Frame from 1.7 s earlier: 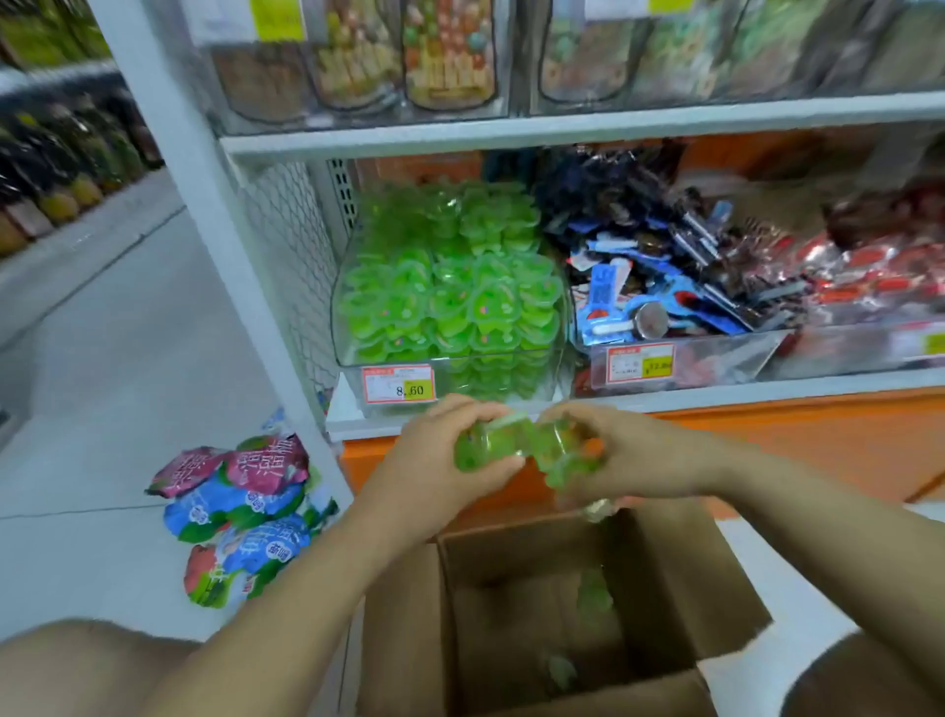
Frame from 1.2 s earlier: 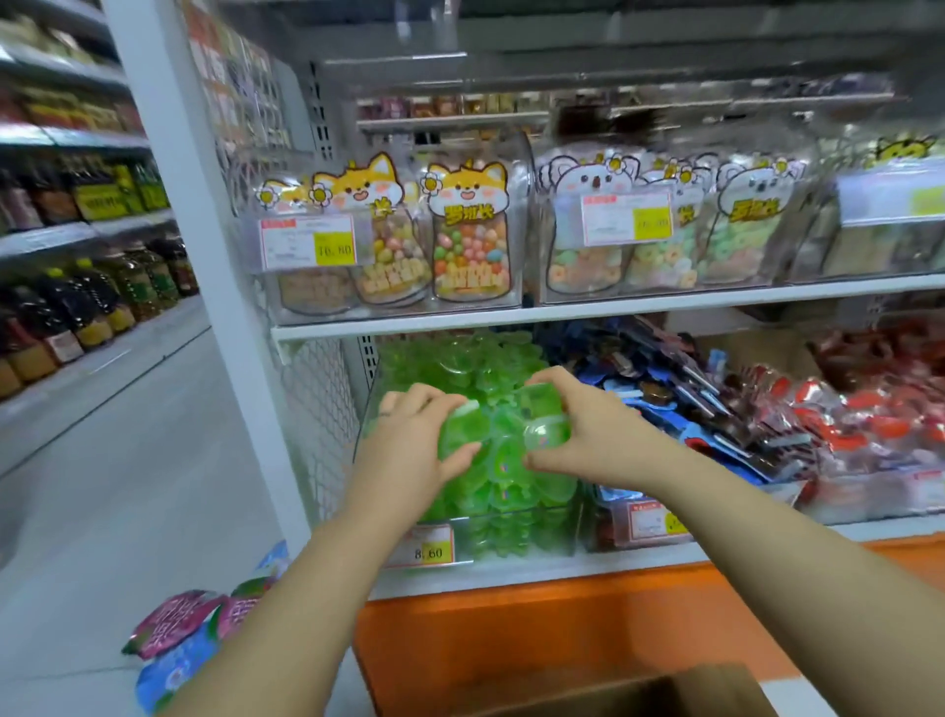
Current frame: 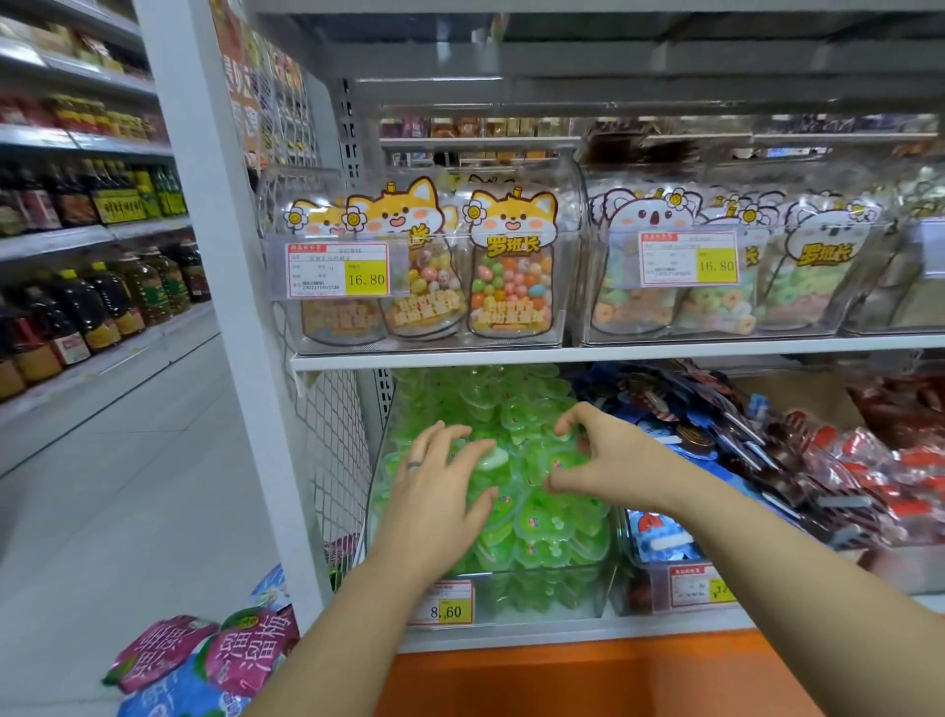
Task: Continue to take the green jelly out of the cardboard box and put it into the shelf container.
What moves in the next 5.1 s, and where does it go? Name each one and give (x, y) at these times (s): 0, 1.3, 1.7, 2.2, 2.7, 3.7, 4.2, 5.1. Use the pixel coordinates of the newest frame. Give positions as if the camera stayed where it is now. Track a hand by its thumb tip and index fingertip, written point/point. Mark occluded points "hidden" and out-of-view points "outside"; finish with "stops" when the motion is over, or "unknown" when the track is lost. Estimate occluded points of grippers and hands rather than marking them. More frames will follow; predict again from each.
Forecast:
green jelly cup: (555, 448) (419, 420) (462, 397) (483, 416) stops
green jelly cup: hidden (445, 458) (445, 458) (445, 458) (445, 458) (427, 444) (463, 444) hidden
left hand: (500, 478)/(495, 426) (401, 428)/(410, 421) (450, 391)/(438, 385) (475, 414)/(463, 408) (474, 408)/(456, 407) (451, 466)/(446, 405) (475, 471)/(454, 418) (423, 397)/(433, 410)
right hand: (538, 477)/(553, 433) (533, 433)/(525, 435) (529, 424)/(516, 408) (525, 417)/(512, 401) (527, 417)/(516, 409) (478, 426)/(473, 393) (476, 426)/(479, 427) (504, 450)/(512, 454)

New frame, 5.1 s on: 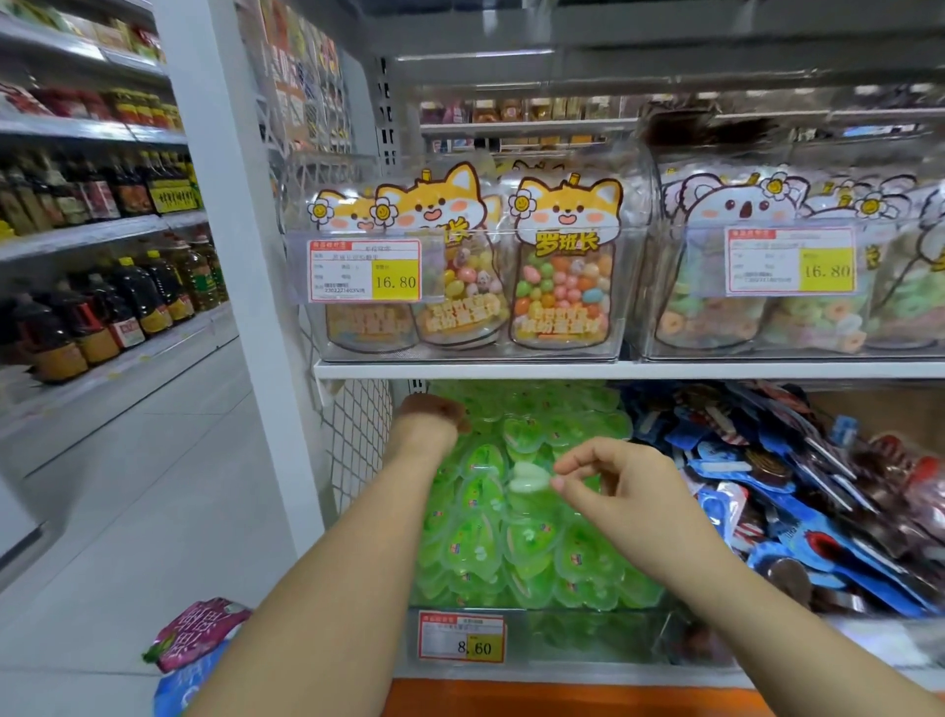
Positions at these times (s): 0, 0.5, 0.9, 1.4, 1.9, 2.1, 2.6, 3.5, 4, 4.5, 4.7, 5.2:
green jelly cup: (529, 482) (529, 482) (530, 480) (509, 458) (460, 437) (479, 427) (487, 442) (480, 457) hidden hidden hidden hidden
green jelly cup: hidden hidden hidden hidden (583, 483) (583, 483) (583, 483) (589, 463) (491, 490) (430, 440) (423, 416) (440, 408)
left hand: (456, 404)/(467, 418) (465, 409)/(463, 416) (460, 435)/(464, 421) (494, 494)/(514, 421) (450, 424)/(446, 424) (468, 410)/(451, 417) (477, 422)/(461, 436) (441, 438)/(453, 442) (478, 481)/(479, 492) (406, 433)/(410, 431) (400, 409)/(405, 405) (418, 408)/(419, 414)
right hand: (545, 477)/(555, 482) (531, 491)/(537, 464) (509, 483)/(514, 441) (499, 442)/(512, 436) (557, 426)/(557, 433) (588, 469)/(588, 474) (600, 466)/(602, 469) (571, 484)/(585, 435) (471, 510)/(466, 460) (479, 490)/(468, 444) (469, 468)/(459, 421) (466, 453)/(463, 411)

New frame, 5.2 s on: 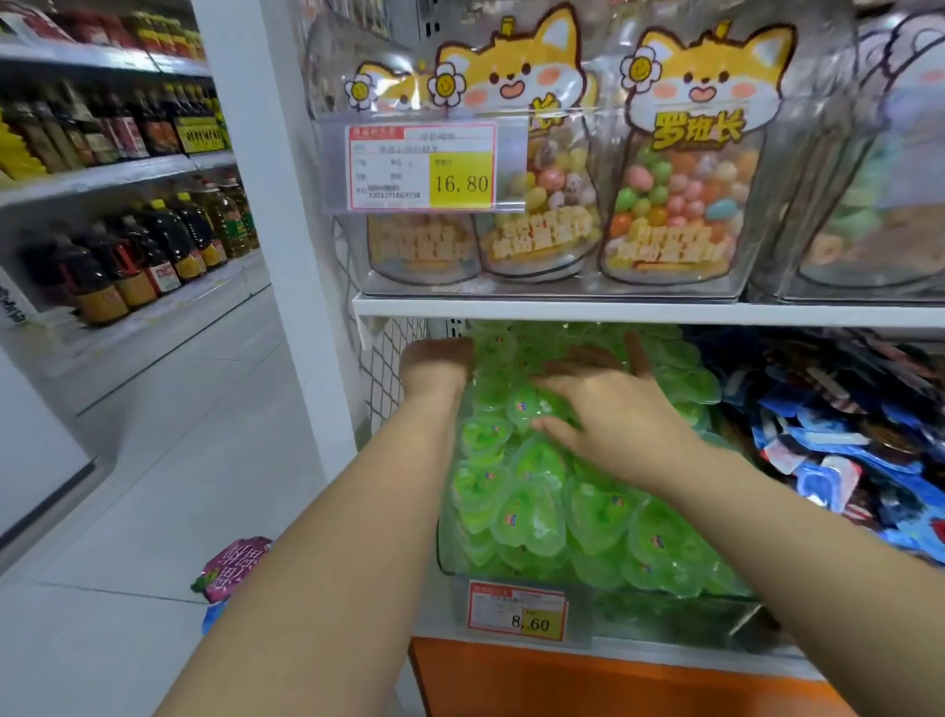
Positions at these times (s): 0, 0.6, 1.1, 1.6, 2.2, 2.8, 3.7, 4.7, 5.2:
left hand: (464, 358)/(463, 366) (474, 337)/(477, 348) (468, 337)/(471, 359) (489, 367)/(491, 361) (564, 557)/(550, 479) (556, 537)/(541, 468) (557, 551)/(546, 458) (596, 577)/(591, 491) (606, 582)/(594, 494)
right hand: (523, 411)/(518, 362) (523, 400)/(521, 359) (519, 405)/(523, 362) (521, 417)/(523, 366) (581, 515)/(584, 496) (586, 502)/(591, 478) (622, 558)/(627, 492) (660, 544)/(666, 508) (655, 592)/(665, 506)

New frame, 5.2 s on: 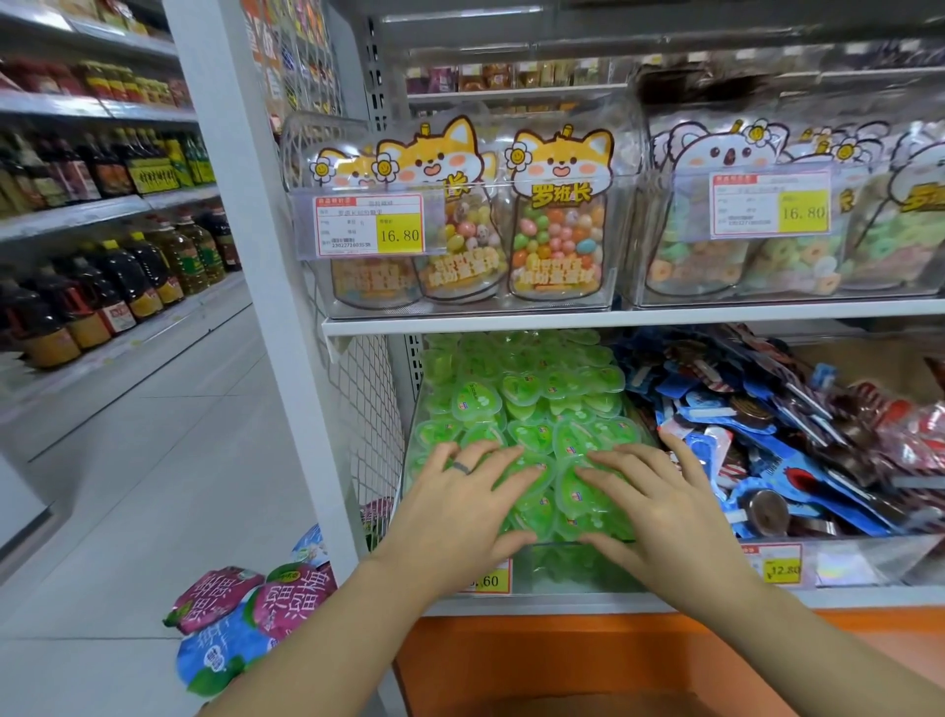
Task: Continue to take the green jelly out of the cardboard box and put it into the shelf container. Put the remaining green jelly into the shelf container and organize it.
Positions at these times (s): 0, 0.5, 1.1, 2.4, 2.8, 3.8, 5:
left hand: (536, 534)/(527, 470) (537, 536)/(529, 467) (540, 523)/(532, 464) (435, 370)/(427, 378) (434, 360)/(443, 373) (595, 711)/(602, 700) outside
right hand: (579, 542)/(582, 473) (586, 539)/(581, 465) (574, 534)/(576, 468) (499, 423)/(500, 403) (503, 422)/(504, 403) outside outside

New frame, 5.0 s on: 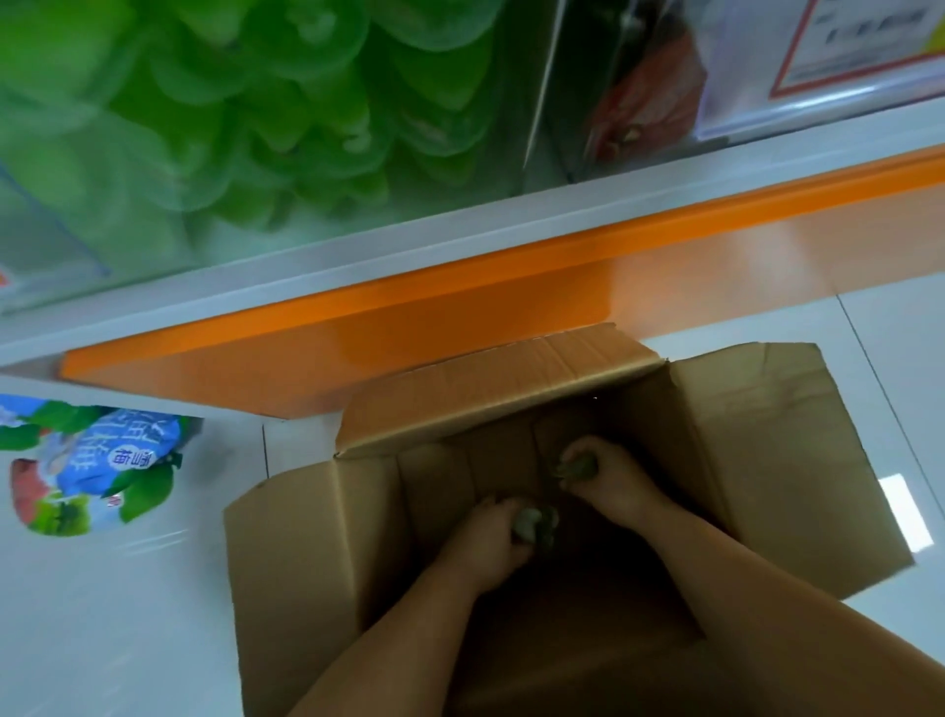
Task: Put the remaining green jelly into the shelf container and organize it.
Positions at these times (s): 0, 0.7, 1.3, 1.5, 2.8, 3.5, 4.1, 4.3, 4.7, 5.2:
green jelly cup: (534, 526) (415, 615) hidden hidden hidden hidden hidden hidden hidden hidden
green jelly cup: (577, 467) (581, 531) hidden hidden hidden hidden hidden hidden hidden hidden
left hand: (529, 544)/(532, 502) (425, 602)/(464, 479) unknown
right hand: (565, 486)/(563, 464) (538, 593)/(594, 507) unknown

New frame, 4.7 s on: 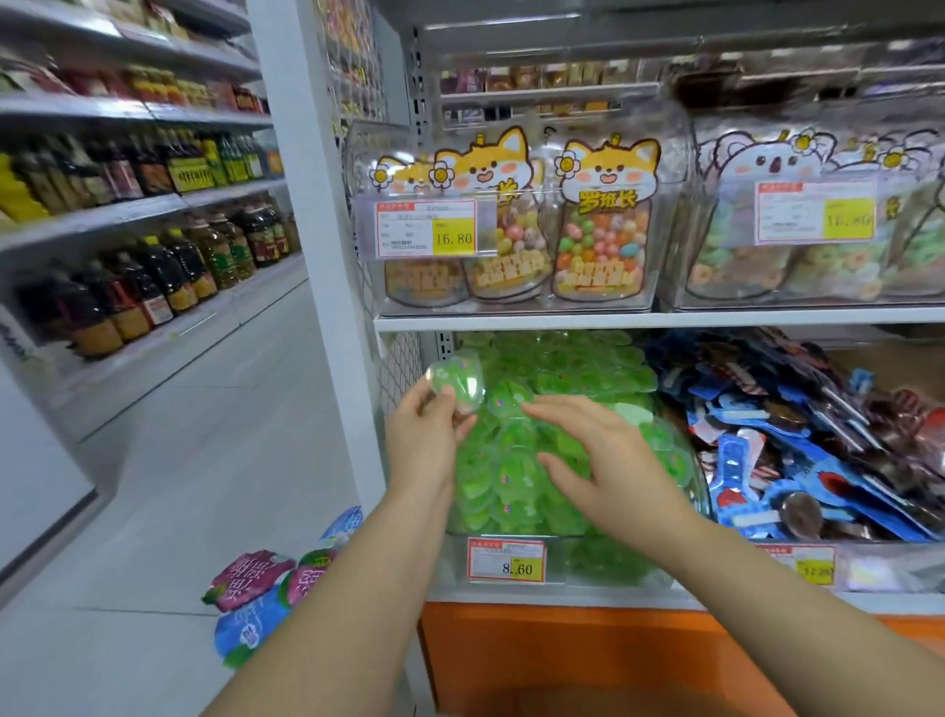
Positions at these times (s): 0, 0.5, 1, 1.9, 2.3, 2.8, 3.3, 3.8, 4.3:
green jelly cup: (631, 418) (631, 418) (631, 418) (631, 418) (631, 418) (631, 418) (631, 418) (631, 418) (616, 403)
green jelly cup: (456, 381) (471, 383) (470, 382) (472, 395) (476, 401) (477, 396) (480, 402) (480, 400) (475, 394)
left hand: (450, 388)/(456, 374) (457, 369)/(442, 364) (455, 374)/(441, 363) (463, 370)/(457, 371) (464, 382)/(461, 377) (464, 385)/(453, 374) (469, 386)/(455, 374) (468, 380)/(459, 372) (467, 384)/(465, 368)
right hand: (537, 455)/(517, 407) (583, 443)/(568, 418) (582, 441)/(568, 422) (581, 438)/(570, 421) (519, 409)/(491, 385) (514, 416)/(499, 386) (513, 417)/(496, 380) (514, 413)/(498, 378) (610, 407)/(591, 387)

